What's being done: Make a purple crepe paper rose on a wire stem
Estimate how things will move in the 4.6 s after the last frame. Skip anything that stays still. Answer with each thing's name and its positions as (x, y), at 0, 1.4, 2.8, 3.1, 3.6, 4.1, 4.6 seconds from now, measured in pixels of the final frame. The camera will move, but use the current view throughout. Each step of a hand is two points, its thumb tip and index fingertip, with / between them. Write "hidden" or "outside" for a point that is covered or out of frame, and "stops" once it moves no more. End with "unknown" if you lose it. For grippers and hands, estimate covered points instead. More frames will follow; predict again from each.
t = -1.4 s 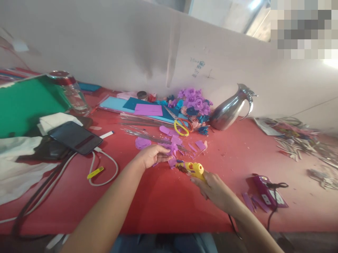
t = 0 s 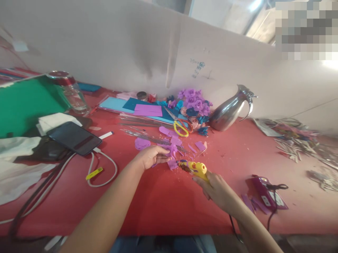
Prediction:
yellow hot glue gun: (198, 169) (194, 171) (223, 158) stops
purple crepe paper rose on wire stem: (172, 150) (172, 151) (164, 135) (168, 136) (163, 134) (168, 137) (167, 136)
purple crepe paper petal: (173, 164) (172, 164) (182, 140) (186, 138) stops
left hand: (170, 153)/(171, 150) (170, 153)/(171, 150) (168, 140)/(167, 136) (172, 140)/(170, 134) (167, 138)/(164, 138) (171, 140)/(169, 137) (172, 140)/(169, 136)
right hand: (194, 177)/(196, 182) (190, 179)/(196, 189) (187, 139)/(183, 142) (189, 139)/(185, 142) (189, 138)/(187, 140) (190, 140)/(187, 141) (188, 141)/(185, 142)

